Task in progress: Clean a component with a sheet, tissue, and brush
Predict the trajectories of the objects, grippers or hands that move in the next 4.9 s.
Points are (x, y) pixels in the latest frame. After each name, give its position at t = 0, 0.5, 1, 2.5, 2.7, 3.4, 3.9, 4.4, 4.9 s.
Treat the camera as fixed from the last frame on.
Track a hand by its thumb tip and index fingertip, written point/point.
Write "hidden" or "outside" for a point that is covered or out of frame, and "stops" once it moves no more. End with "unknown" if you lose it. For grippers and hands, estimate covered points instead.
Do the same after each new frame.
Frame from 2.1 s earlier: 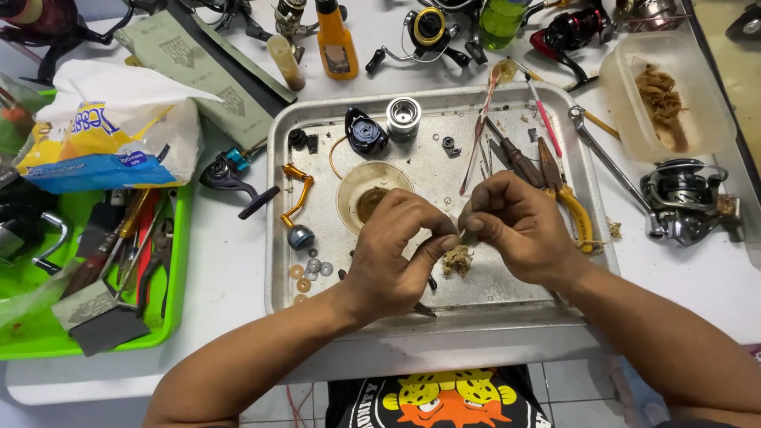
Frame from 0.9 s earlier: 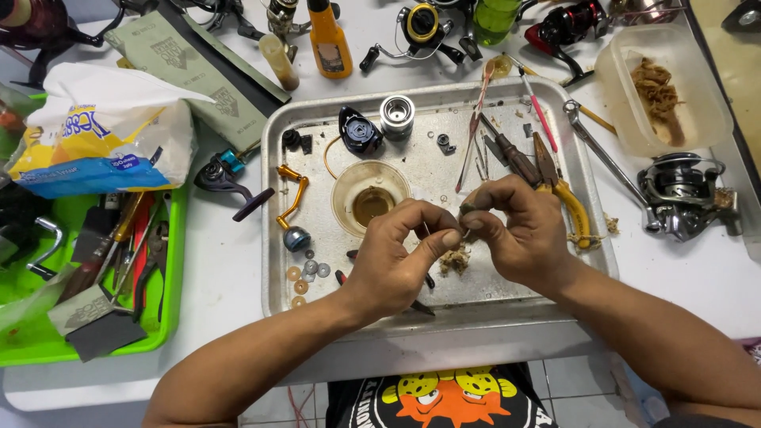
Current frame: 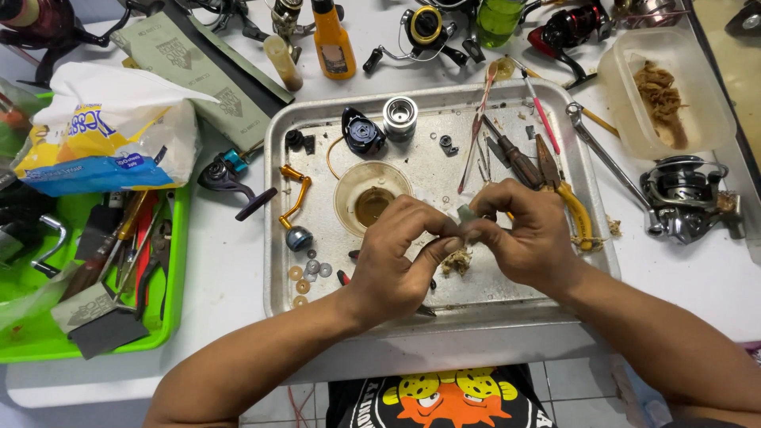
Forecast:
small grey-green sandpaper piece: (466, 215) (472, 216) (470, 224) (477, 215) (476, 219) (476, 220) (465, 226) (467, 224) (470, 230)
left hand: (458, 239)/(455, 238) (462, 236)/(462, 238) (464, 240)/(466, 243) (465, 247)/(469, 247) (463, 247)/(467, 249) (466, 252)/(468, 256) (467, 253)/(466, 248) (465, 246)/(460, 240) (460, 241)/(457, 237)
right hand: (459, 225)/(474, 223) (460, 224)/(475, 218) (453, 241)/(473, 225) (471, 218)/(468, 226) (469, 235)/(470, 231) (478, 229)/(470, 234) (463, 249)/(468, 235) (466, 216)/(462, 225) (454, 248)/(463, 239)

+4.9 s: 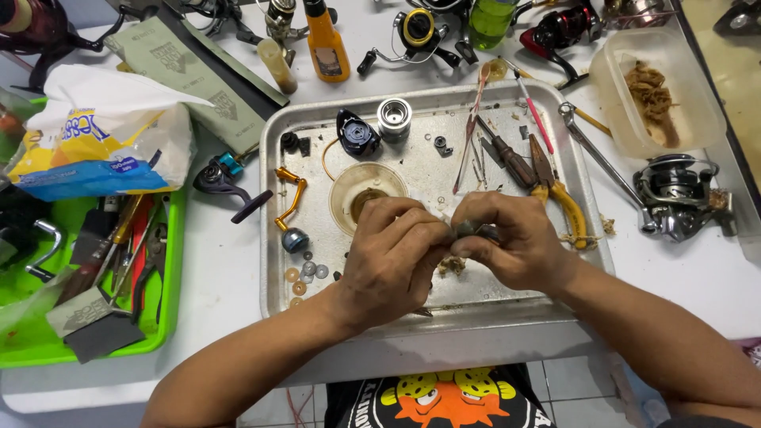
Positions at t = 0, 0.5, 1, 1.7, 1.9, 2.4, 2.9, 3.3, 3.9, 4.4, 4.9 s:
small grey-green sandpaper piece: (464, 229) (468, 209) (478, 293) stops
thin bent metal wire part: (460, 232) (457, 222) (438, 184) (450, 211) hidden hidden hidden (468, 204) hidden hidden (421, 161)
crumpled brown stained wad: (452, 265) (452, 265) (452, 265) (468, 205) (465, 211) (467, 202) (445, 217) (445, 213) (410, 194) (389, 191) (414, 185)
left hand: (454, 240)/(451, 236) (445, 231)/(446, 230) (422, 201)/(426, 199) (441, 215)/(441, 214) (449, 224)/(448, 223) (451, 220)/(449, 224) (441, 209)/(447, 203) (454, 228)/(445, 192) (419, 200)/(405, 178) (392, 189)/(384, 180) (408, 191)/(382, 132)
right hand: (448, 247)/(458, 239) (467, 185)/(464, 201) (467, 272)/(478, 261) (473, 207)/(469, 182) (451, 232)/(450, 206) (469, 210)/(475, 196) (451, 227)/(455, 212) (472, 199)/(472, 196) (494, 197)/(496, 197) (427, 176)/(439, 172) (413, 197)/(421, 176)

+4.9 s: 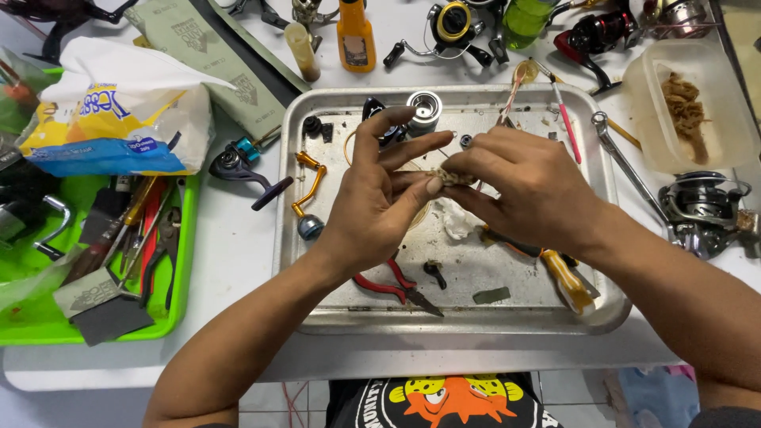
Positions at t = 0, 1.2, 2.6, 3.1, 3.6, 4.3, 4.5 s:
crumpled brown stained wad: (449, 177) (494, 261) stops
clear plastic cup: hidden (329, 142) (371, 203) (373, 206) (373, 206) (376, 131) (376, 143)
dark blue reel rotor: (378, 119) (378, 119) (395, 118) (403, 191) (267, 117) (277, 123) (278, 125)
left hand: (439, 183)/(417, 120) (360, 190)/(299, 73) (388, 206)/(360, 117) (423, 213)/(398, 153) (306, 139)/(254, 99) (310, 143)/(268, 99) (312, 143)/(272, 100)
right hand: (440, 190)/(451, 169) (533, 177)/(530, 163) (419, 118)/(417, 110) (421, 175)/(406, 168) (391, 262)/(356, 156) (378, 176)/(342, 86) (379, 187)/(341, 98)

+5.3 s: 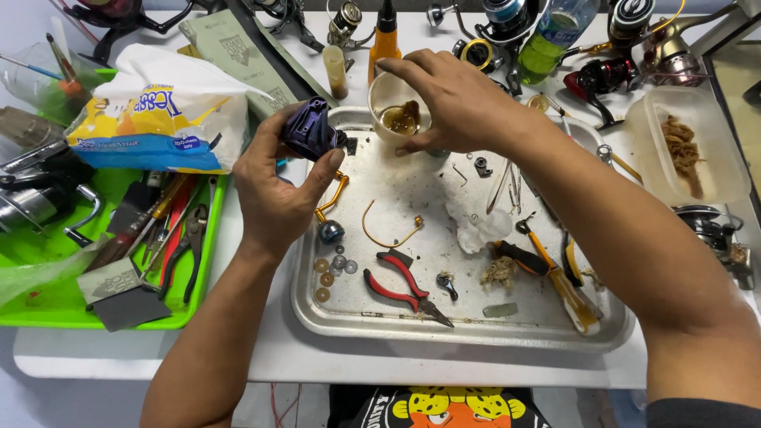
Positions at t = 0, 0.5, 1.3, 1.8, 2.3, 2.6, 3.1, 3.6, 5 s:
clear plastic cup: (401, 108) (392, 132) (400, 127) (400, 98) (394, 128) (391, 137) (393, 131) stops
dark blue reel rotor: (313, 131) (325, 138) (327, 131) (318, 130) (319, 131) (324, 136) (337, 147) (359, 161) (406, 240)
crumpled white tissue: (474, 228) (474, 228) (474, 228) (474, 228) (474, 228) (474, 228) hidden hidden (460, 213)
left hand: (338, 151)/(306, 109) (353, 160)/(325, 115) (353, 153)/(325, 109) (348, 153)/(315, 106) (344, 149)/(312, 104) (351, 156)/(312, 104) (364, 168)/(337, 113) (385, 185)/(365, 131) (397, 270)/(436, 207)
right hand: (397, 157)/(382, 61) (390, 177)/(367, 89) (426, 169)/(413, 85) (399, 145)/(379, 46) (393, 174)/(365, 79) (388, 190)/(369, 88) (423, 223)/(411, 201) (423, 228)/(410, 219) (476, 223)/(469, 215)

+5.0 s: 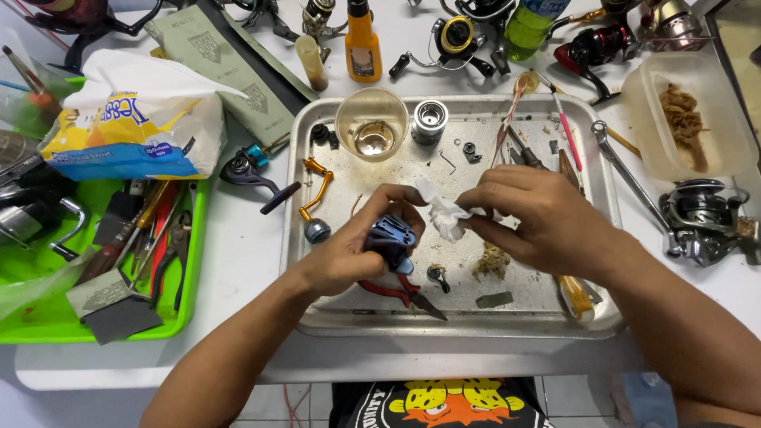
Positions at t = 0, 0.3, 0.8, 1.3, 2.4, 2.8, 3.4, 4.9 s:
dark blue reel rotor: (391, 241) (405, 267) (409, 262) (415, 273) (355, 198) (356, 195) (355, 189) (340, 181)
crumpled white tissue: (445, 212) (418, 237) (423, 239) (418, 245) (463, 198) (422, 241) stops
thin pink paintbrush: (567, 132) (567, 132) (567, 132) (567, 132) (567, 132) (567, 132) (546, 130) (540, 74)
left hand: (383, 274)/(421, 205) (424, 231)/(444, 231) (430, 240)/(435, 245) (427, 245)/(429, 254) (373, 216)/(356, 161) (379, 219)/(344, 178) (372, 212)/(347, 173) (357, 201)/(329, 164)
right hand: (464, 219)/(456, 212) (441, 241)/(431, 242) (434, 240)/(446, 239) (438, 253)/(443, 257) (486, 192)/(476, 182) (518, 172)/(512, 162) (538, 143)/(560, 134) (532, 104)/(533, 73)

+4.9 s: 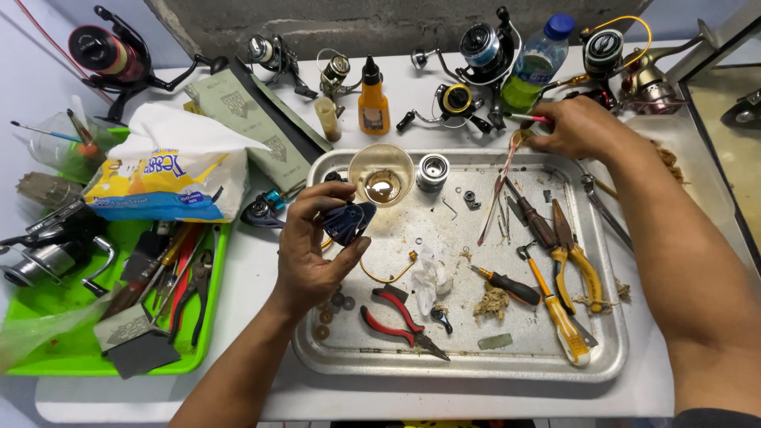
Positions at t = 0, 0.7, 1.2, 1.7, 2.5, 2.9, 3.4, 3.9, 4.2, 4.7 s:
dark blue reel rotor: (347, 221) (351, 220) (374, 237) (390, 245) (387, 243) (388, 244) (390, 245) (396, 250) (410, 258) (412, 264)
thin pink paintbrush: (537, 118) (570, 111) (466, 216) (501, 177) (496, 221) (490, 220) (493, 221) (519, 211) (513, 260) (482, 272)
small yellowish grease cup: (524, 137) (546, 129) (452, 232) stops
left hand: (364, 239)/(338, 205) (368, 237)/(343, 201) (398, 259)/(371, 221) (408, 266)/(384, 225) (407, 262)/(385, 225) (406, 261)/(386, 226) (408, 262)/(388, 226) (409, 266)/(393, 228) (421, 281)/(410, 233) (421, 290)/(414, 240)
right hand: (530, 145)/(530, 116) (554, 147)/(561, 113) (468, 242)/(466, 208) (514, 202)/(510, 189) (485, 225)/(479, 216) (480, 223)/(478, 215) (481, 223)/(479, 217) (506, 215)/(507, 208) (506, 266)/(501, 256) (467, 279)/(467, 266)

